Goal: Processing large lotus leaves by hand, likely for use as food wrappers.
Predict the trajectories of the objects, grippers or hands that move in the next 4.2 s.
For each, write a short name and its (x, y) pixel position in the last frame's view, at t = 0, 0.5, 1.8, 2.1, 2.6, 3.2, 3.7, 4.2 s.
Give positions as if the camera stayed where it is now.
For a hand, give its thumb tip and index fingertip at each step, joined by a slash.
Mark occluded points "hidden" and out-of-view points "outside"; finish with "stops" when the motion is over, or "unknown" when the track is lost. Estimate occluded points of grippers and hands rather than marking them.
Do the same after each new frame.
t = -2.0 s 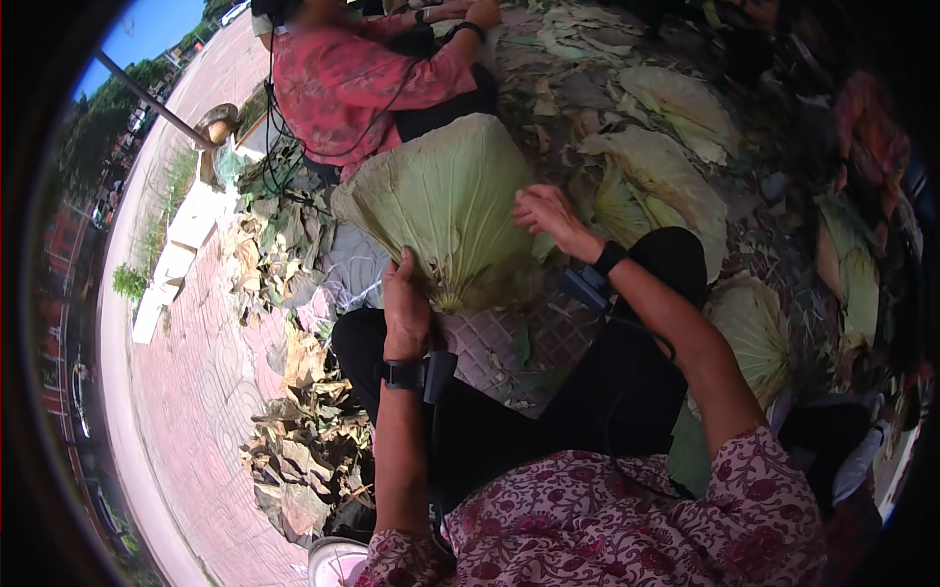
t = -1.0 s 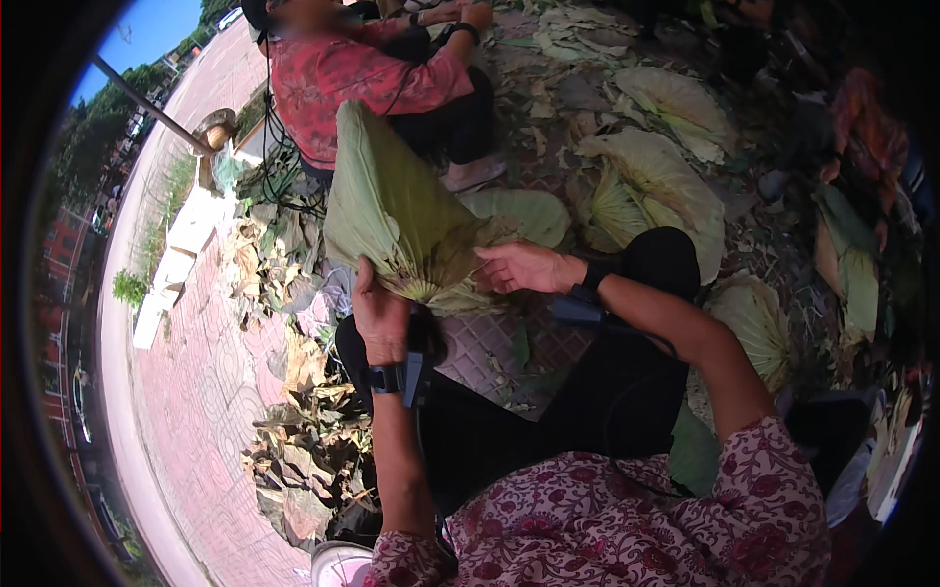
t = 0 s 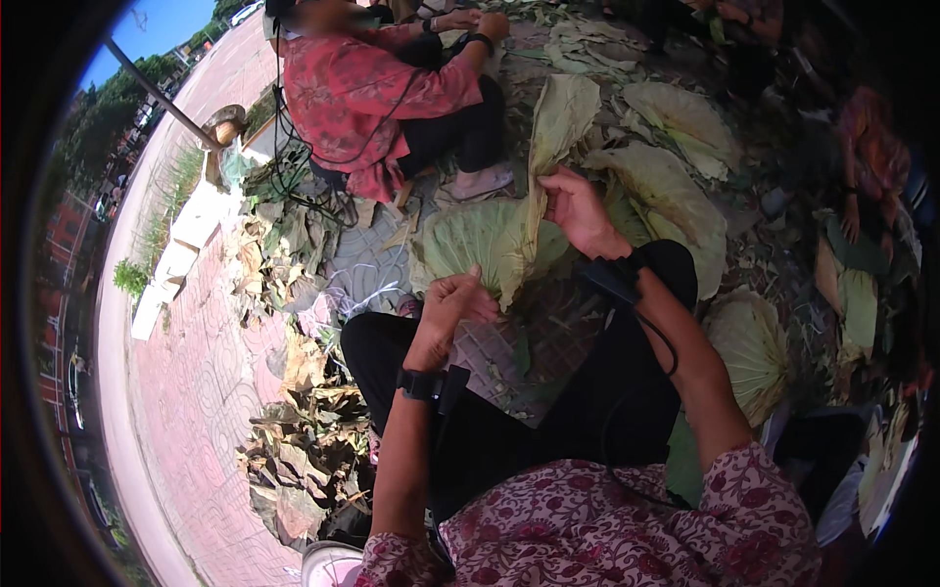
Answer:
pale green lotus leaf with brown patch: (546, 169) (506, 259) (517, 282) (512, 287) (512, 295) stops
left hand: (474, 271)/(489, 298) (475, 260)/(486, 260) (481, 256)/(488, 263) (462, 255)/(467, 262) (473, 263)/(476, 272) (463, 261)/(467, 271) (462, 271)/(464, 275) (473, 279)/(473, 282)
right hand: (543, 177)/(539, 172) (490, 292)/(479, 272) (500, 246)/(504, 246) (492, 266)/(508, 265) (488, 270)/(495, 272) stops

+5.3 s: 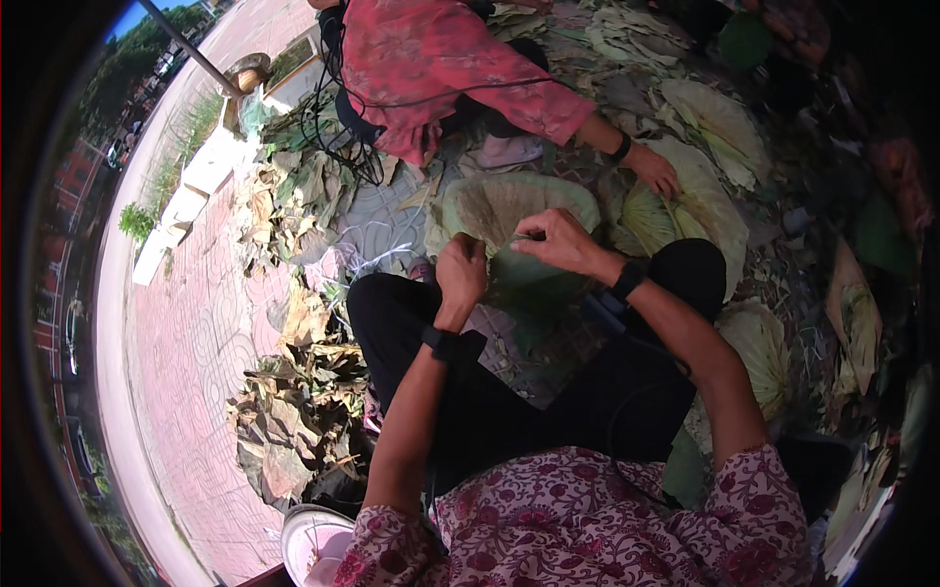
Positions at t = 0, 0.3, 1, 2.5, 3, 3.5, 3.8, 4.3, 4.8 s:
pale green lotus leaf with brown patch: (532, 279) (537, 274) (535, 272) (536, 268) (554, 259) (529, 243) (506, 219) (455, 210) (478, 187)
left hand: (479, 244)/(475, 250) (490, 245)/(488, 244) (489, 240)/(488, 245) (480, 254)/(475, 247) (513, 268)/(503, 267) (505, 243)/(507, 251) (481, 226)/(485, 235) (474, 218)/(478, 228) (461, 229)/(467, 238)
right hand: (517, 247)/(523, 241) (525, 235)/(531, 232) (525, 229)/(531, 228) (528, 219)/(538, 219) (540, 201)/(548, 203) (578, 157)/(589, 142) (527, 223)/(532, 220) (524, 260)/(523, 252) (537, 212)/(531, 212)

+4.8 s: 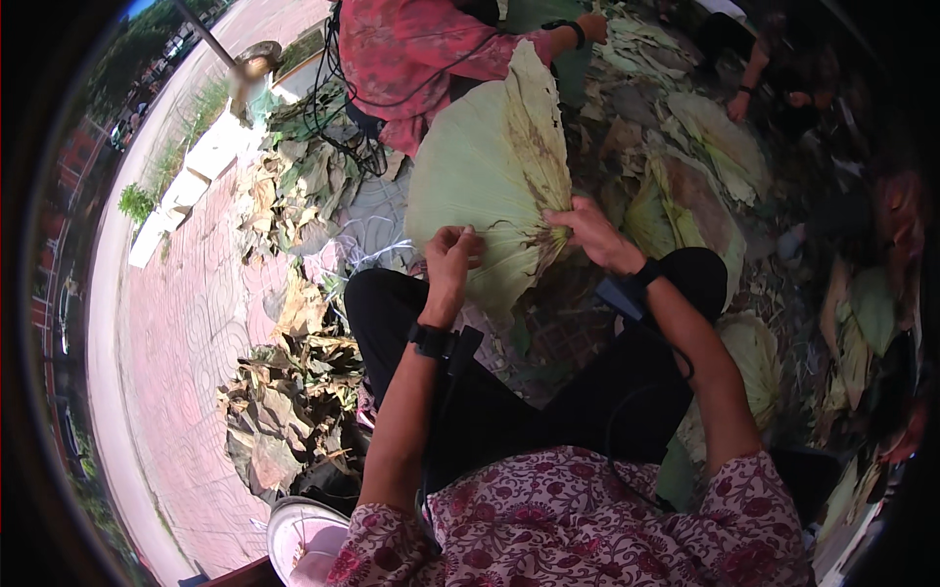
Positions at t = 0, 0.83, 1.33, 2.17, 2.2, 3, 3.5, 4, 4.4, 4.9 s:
pale green lotus leaf with brown patch: (492, 183) (506, 179) (413, 287) (434, 155) (444, 160) (475, 180) (444, 219) stops
left hand: (468, 226)/(473, 235) (538, 282)/(531, 288) (539, 300)/(530, 296) (541, 340)/(539, 332) (542, 341)/(542, 332) (525, 340)/(531, 330) (520, 336)/(514, 326) (531, 334)/(524, 324) stops
right hand: (544, 212)/(538, 213) (556, 198)/(547, 191) (577, 233)/(570, 235) (550, 216)/(547, 217) (551, 224)/(548, 226) (520, 261)/(515, 285) (630, 199)/(634, 202) (668, 216)/(665, 196) (670, 219)/(677, 207) (672, 223)/(674, 215)

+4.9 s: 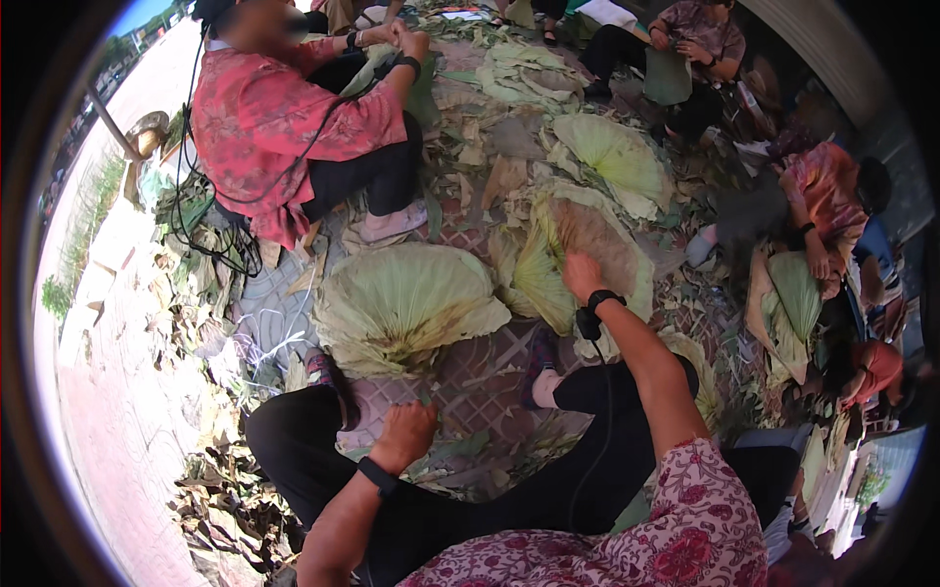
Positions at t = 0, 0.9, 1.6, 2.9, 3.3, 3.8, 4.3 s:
dried gray-brown lotus leaf: (599, 247) (460, 326) (450, 336) (407, 339) (406, 325) (419, 338) (421, 405)
left hand: (436, 426)/(427, 417) (418, 362)/(400, 345) (428, 354)/(402, 334) (333, 343)/(341, 349) (346, 342)/(334, 341) (411, 354)/(388, 327) (413, 361)/(388, 339)
right hand: (569, 268)/(570, 258) (523, 260)/(507, 258) (500, 250)/(484, 252) (461, 256)/(445, 261) (448, 254)/(446, 250) (422, 295)/(423, 299) (390, 329)/(399, 337)

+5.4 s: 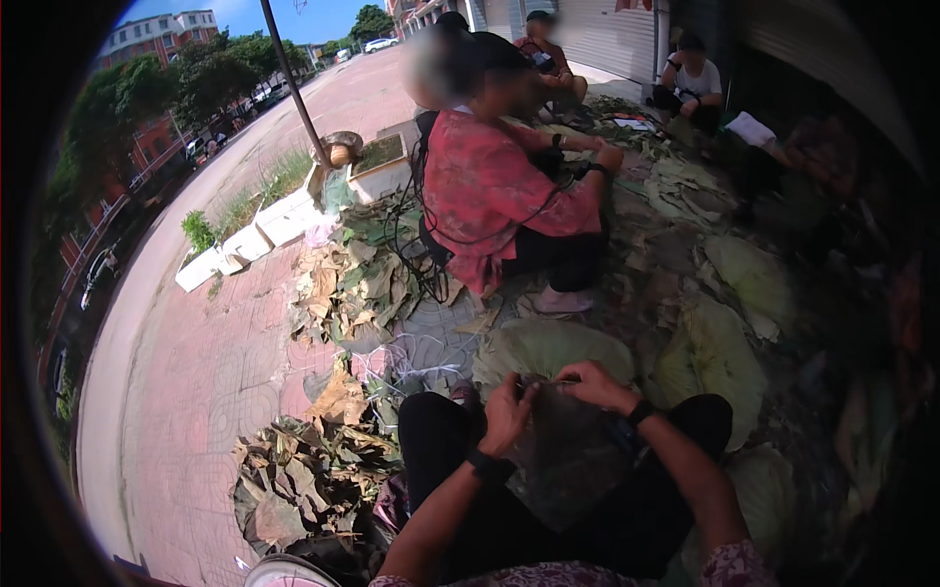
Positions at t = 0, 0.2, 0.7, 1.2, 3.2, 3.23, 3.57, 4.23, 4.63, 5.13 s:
dried gray-brown lotus leaf: (566, 440) (566, 446) (572, 451) (576, 443) (586, 469) (587, 470) (592, 435) (570, 317) (557, 354) (564, 363)
left hand: (537, 387)/(519, 383) (549, 397)/(535, 398) (562, 397)/(548, 371) (542, 385)/(527, 390) (562, 436)/(558, 429) (563, 437)/(561, 430) (566, 460)/(569, 457) (580, 466)/(575, 463) (585, 469)/(578, 465) (595, 468)/(590, 459)
right hand: (561, 389)/(558, 381) (564, 395)/(558, 388) (575, 399)/(564, 393) (591, 378)/(589, 369) (595, 407)/(592, 402) (596, 409)/(594, 404) (608, 383)/(614, 388) (572, 356)/(577, 347) (553, 392)/(560, 382) (570, 412)/(569, 388)

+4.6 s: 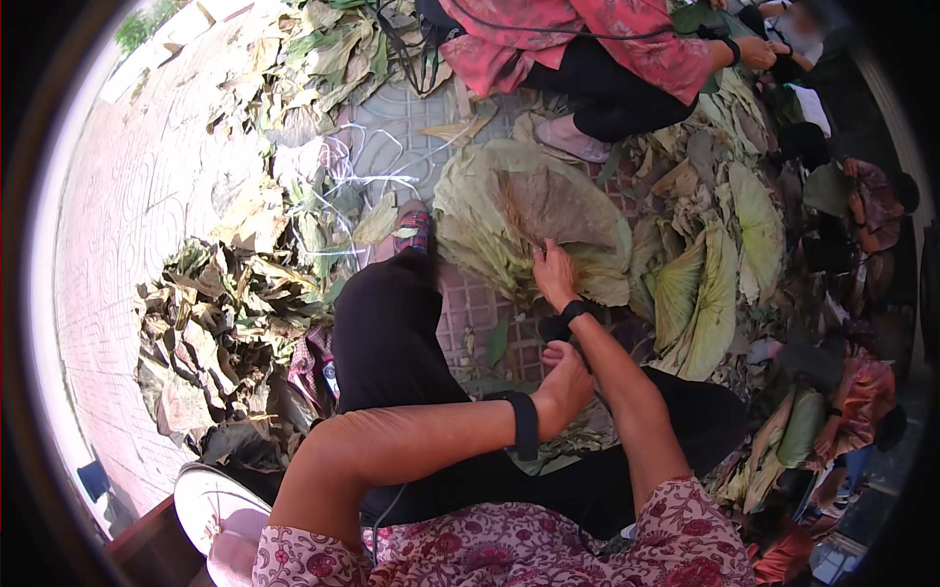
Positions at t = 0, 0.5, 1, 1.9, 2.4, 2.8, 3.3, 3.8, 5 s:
left hand: (563, 386)/(553, 376) (572, 385)/(566, 368) (574, 362)/(569, 338) (565, 344)/(563, 331) (541, 350)/(543, 346) (537, 357)/(538, 348) (536, 370)/(542, 354) (539, 369)/(548, 353) (608, 269)/(590, 263)
right hand: (535, 254)/(545, 242) (543, 282)/(551, 252) (571, 298)/(567, 292) (702, 306)/(699, 301) (706, 318)/(704, 318) (700, 300)/(706, 298) (688, 293)/(705, 298) (679, 293)/(702, 289) (760, 314)/(746, 296)

